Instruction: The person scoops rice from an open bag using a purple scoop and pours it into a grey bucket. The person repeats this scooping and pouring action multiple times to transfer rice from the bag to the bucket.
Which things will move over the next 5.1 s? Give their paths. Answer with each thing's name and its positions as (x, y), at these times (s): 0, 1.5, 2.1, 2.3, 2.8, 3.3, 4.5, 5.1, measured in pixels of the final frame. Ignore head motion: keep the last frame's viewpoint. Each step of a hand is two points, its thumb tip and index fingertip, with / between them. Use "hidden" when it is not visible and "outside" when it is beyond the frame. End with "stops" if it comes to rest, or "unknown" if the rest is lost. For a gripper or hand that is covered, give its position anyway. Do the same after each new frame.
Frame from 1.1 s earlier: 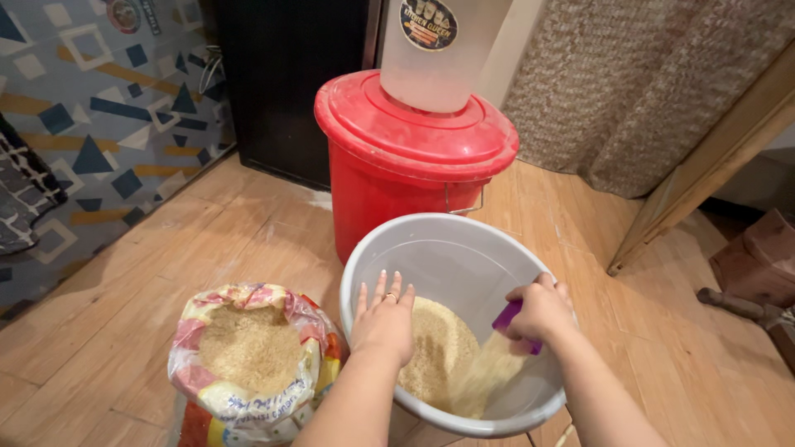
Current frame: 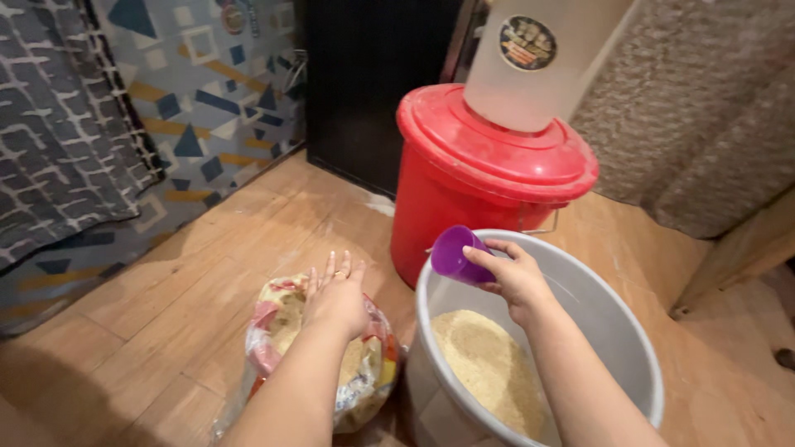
purple plastic scoop cup: (461, 255) (327, 363) (326, 373) (317, 360) (304, 333) (330, 289) (582, 341) (594, 309)
left hand: (358, 305)/(358, 262) (272, 334)/(267, 299) (264, 328)/(263, 304) (265, 329)/(263, 300) (257, 341)/(261, 288) (272, 307)/(283, 270) (467, 344)/(486, 302) (466, 339)/(485, 303)
right hand: (468, 252)/(480, 242) (339, 366)/(329, 346) (315, 351)/(329, 363) (317, 336)/(319, 345) (314, 322)/(312, 327) (348, 279)/(344, 276) (588, 333)/(586, 318) (584, 334)/(591, 302)

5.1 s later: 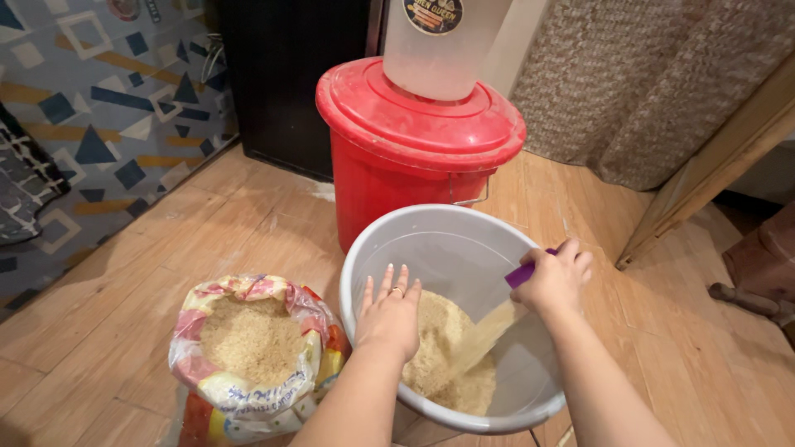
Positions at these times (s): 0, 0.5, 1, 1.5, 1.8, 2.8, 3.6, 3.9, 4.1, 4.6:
purple plastic scoop cup: (527, 272) (477, 256) (327, 233) (243, 323) (259, 339) (233, 340) (238, 332) (239, 314) (234, 294) (321, 244)
left hand: (396, 321)/(415, 280) (342, 309)/(357, 256) (252, 303)/(248, 261) (171, 326)/(173, 291) (171, 351)/(166, 304) (189, 358)/(163, 326) (167, 324)/(170, 295) (160, 320)/(169, 287) (166, 307)/(174, 277) (249, 284)/(252, 245)
right hand: (520, 298)/(524, 265) (463, 263)/(488, 234) (316, 230)/(343, 204) (234, 309)/(249, 299) (245, 335)/(272, 312) (221, 356)/(245, 329) (249, 321)/(251, 322) (251, 303)/(258, 299) (253, 279)/(253, 285) (346, 230)/(340, 233)

